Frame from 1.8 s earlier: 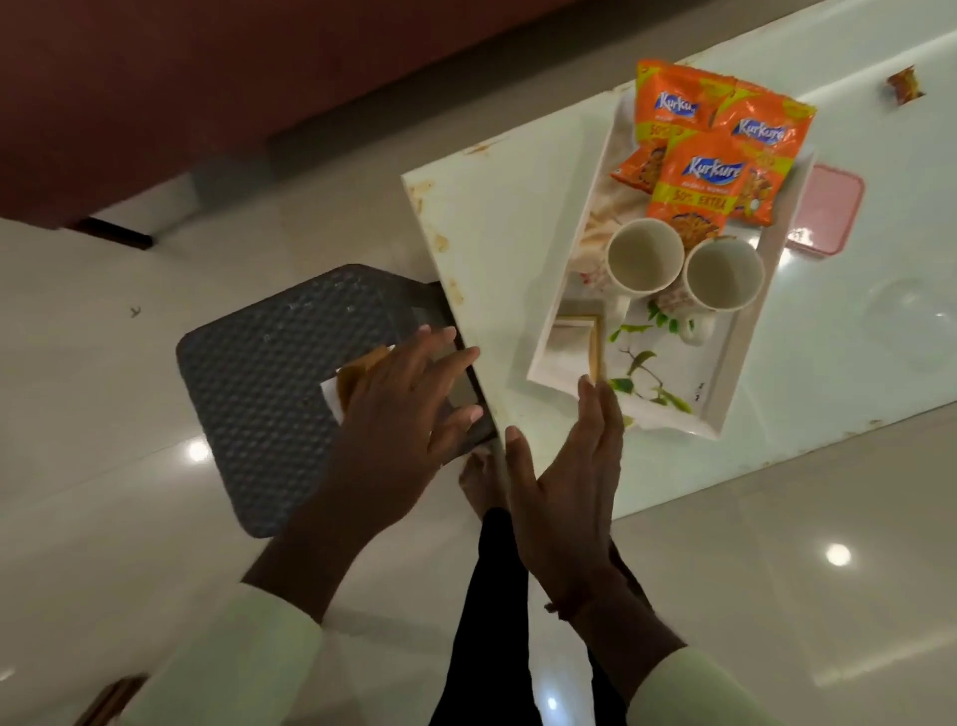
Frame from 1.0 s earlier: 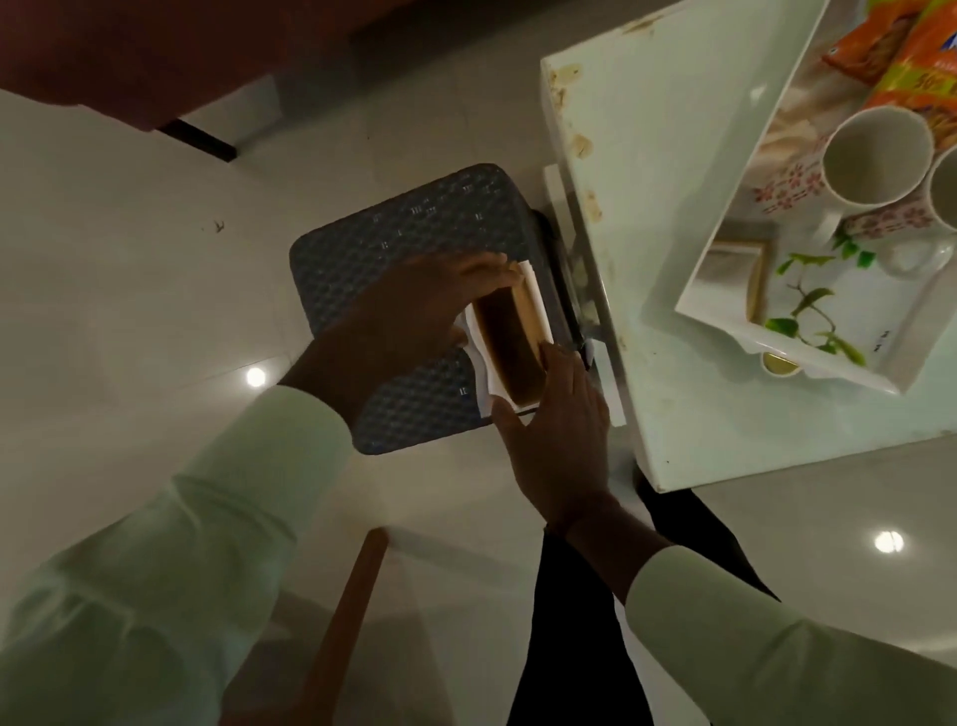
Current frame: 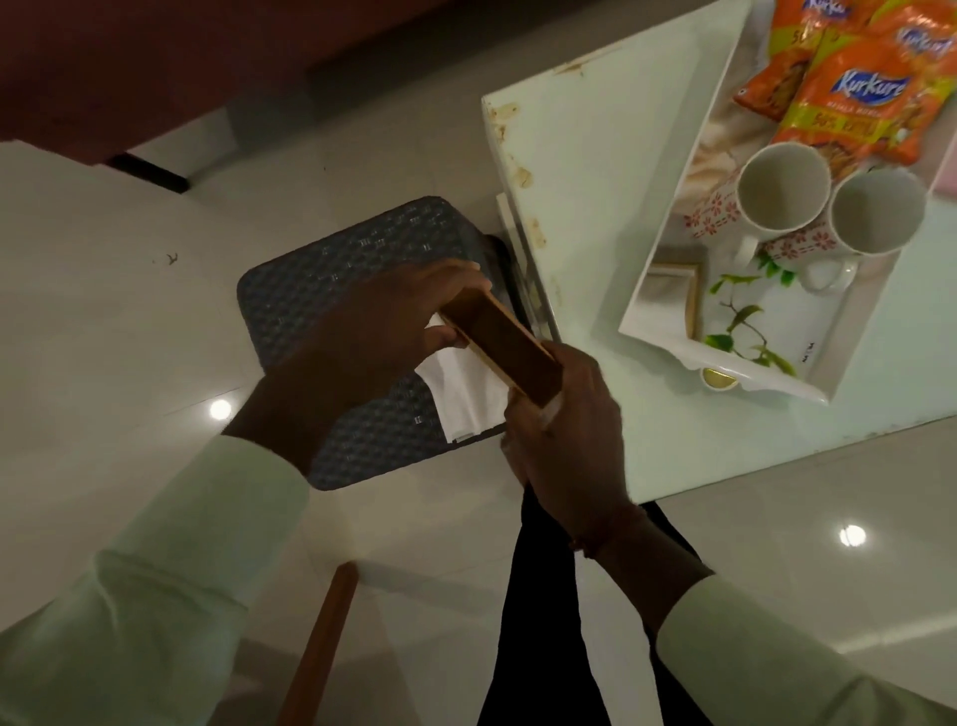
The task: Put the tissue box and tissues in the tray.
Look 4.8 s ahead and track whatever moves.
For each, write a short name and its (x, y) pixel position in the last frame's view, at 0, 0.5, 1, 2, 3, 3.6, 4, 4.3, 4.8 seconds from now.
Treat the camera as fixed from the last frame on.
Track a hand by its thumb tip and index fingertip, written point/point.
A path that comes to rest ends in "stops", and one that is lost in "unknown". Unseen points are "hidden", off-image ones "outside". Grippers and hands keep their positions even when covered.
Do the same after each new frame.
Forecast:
wooden tissue holder: (502, 346) (722, 316) (756, 324) (746, 320) stops
white tissues: (464, 389) (660, 380) (622, 320) (613, 345) (628, 355) (629, 324) (653, 379) (713, 373) (787, 401)
left hand: (464, 331)/(482, 273) (689, 313)/(689, 261) (733, 325)/(745, 280) (561, 310)/(510, 285) (585, 327)/(584, 323) (644, 352)/(625, 335) (626, 342)/(627, 341) (688, 341)/(635, 300) (687, 363)/(732, 370)
right hand: (508, 390)/(539, 346) (753, 361)/(793, 301) (794, 364)/(827, 311) (681, 392)/(708, 386) (658, 364)/(664, 353) (602, 402)/(599, 354) (679, 399)/(684, 381) (748, 391)/(756, 362) (862, 413)/(859, 406)

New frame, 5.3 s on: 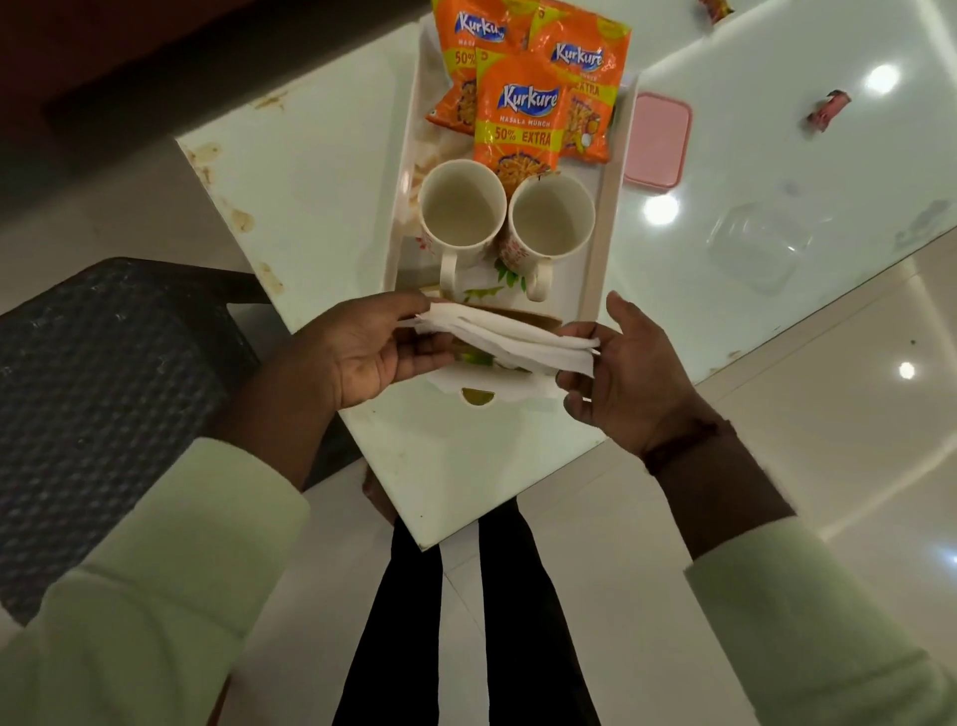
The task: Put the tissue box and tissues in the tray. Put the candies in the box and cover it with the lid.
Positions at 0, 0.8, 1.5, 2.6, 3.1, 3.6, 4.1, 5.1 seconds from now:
white serving tray: (505, 217) (505, 217) (505, 217) (505, 217) (505, 217) (505, 217) (506, 218) (499, 195)
left hand: (430, 308)/(435, 315) (441, 309)/(432, 316) (466, 383)/(434, 334) (570, 354)/(491, 333) (530, 372)/(470, 385) (492, 388)/(473, 400) (474, 400)/(472, 386) (336, 308)/(338, 293)
right hand: (606, 299)/(565, 340) (611, 293)/(560, 329) (590, 383)/(628, 321) (721, 81)/outside (592, 28)/outside outside/(548, 40) (535, 12)/(537, 46) (648, 55)/(634, 103)

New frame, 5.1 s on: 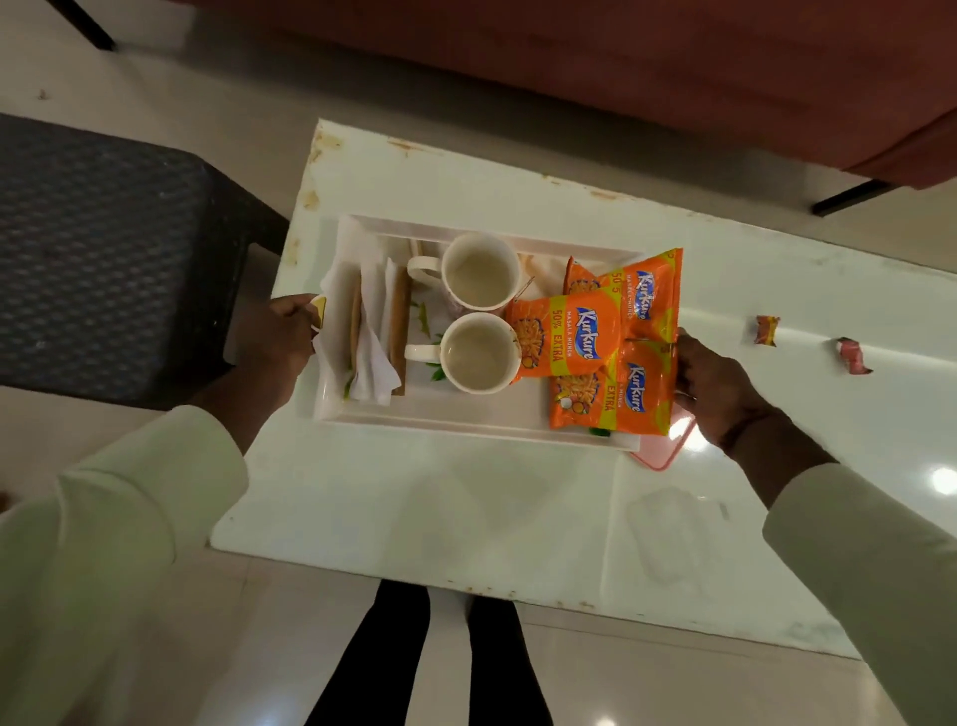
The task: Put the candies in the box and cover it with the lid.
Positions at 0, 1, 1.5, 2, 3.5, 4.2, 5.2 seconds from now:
clear plastic box: (676, 534) (676, 534) (676, 534) hidden (708, 520) stops
left hand: (310, 311)/(325, 301) (311, 297)/(324, 287) (307, 289)/(314, 279) (456, 438)/(430, 369) (752, 585)/(727, 474) (759, 581)/(736, 472) (751, 578)/(734, 472)
right hand: (674, 327)/(649, 349) (680, 327)/(647, 337) (681, 333)/(644, 350) (620, 452)/(689, 411) (786, 476)/(849, 435) (724, 345)/(743, 301) (693, 359)/(686, 349)

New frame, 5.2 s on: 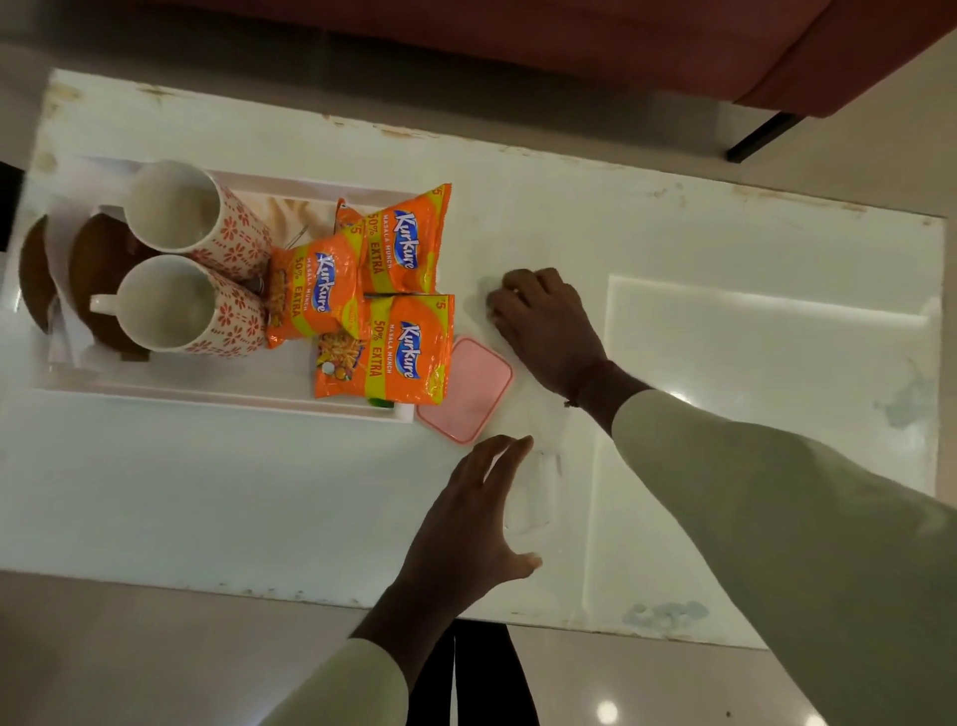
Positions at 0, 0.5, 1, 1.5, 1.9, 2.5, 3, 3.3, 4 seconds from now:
gold and blue wrapped candy: hidden hidden (635, 534) (499, 553) (499, 553) (499, 553) (499, 553) hidden hidden
pink plastic lid: (470, 389) (470, 389) (470, 389) (470, 389) (468, 388) (488, 396) (559, 413) (532, 456) (536, 475)
clear plastic box: (531, 498) (534, 494) (545, 495) (523, 497) (502, 509) (507, 509) (520, 472) (508, 499) (514, 485)
left hand: (554, 560)/(531, 438) (558, 565)/(533, 437) (565, 575)/(545, 432) (551, 567)/(526, 434) (520, 574)/(496, 451) (524, 570)/(497, 451) (547, 532)/(499, 394) (550, 524)/(502, 406) (537, 543)/(505, 406)
right hand: (501, 313)/(503, 303) (643, 362)/(637, 423) (689, 455)/(590, 486) (668, 421)/(576, 395) (467, 381)/(499, 336) (489, 409)/(519, 370) (581, 432)/(546, 390) (538, 508)/(517, 452) (540, 525)/(512, 457)

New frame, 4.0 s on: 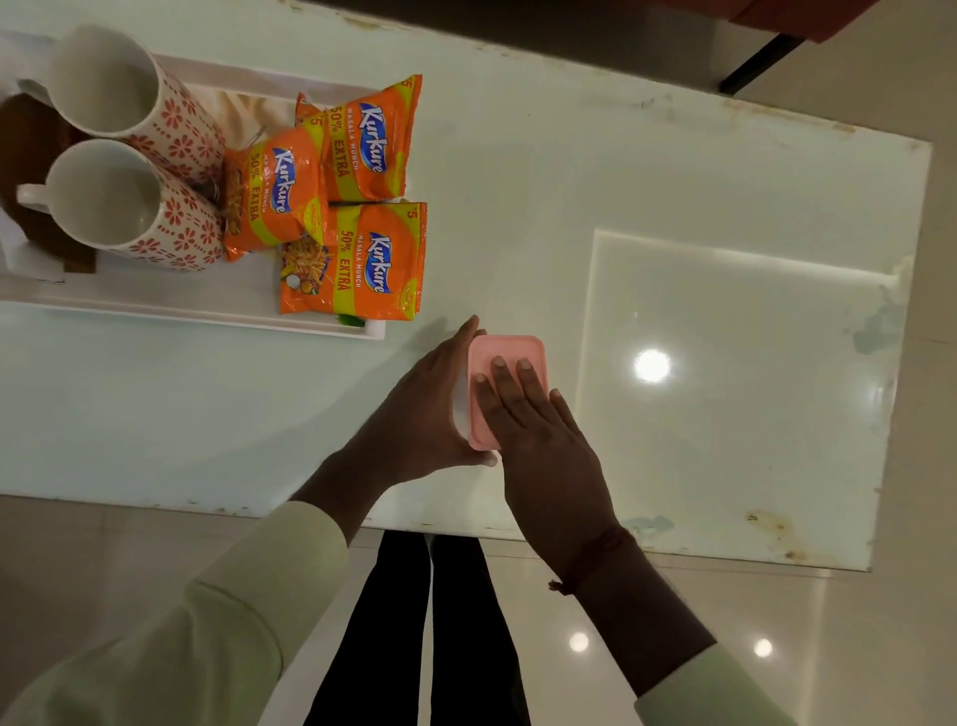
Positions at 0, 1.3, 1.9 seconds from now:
pink plastic lid: (507, 391) (508, 388) (485, 302)
clear plastic box: (486, 404) (506, 396) (484, 311)
left hand: (507, 455)/(477, 322) (476, 408)/(469, 411) (449, 319)/(439, 318)
right hand: (509, 436)/(483, 369) (533, 407)/(536, 403) (507, 331)/(512, 332)

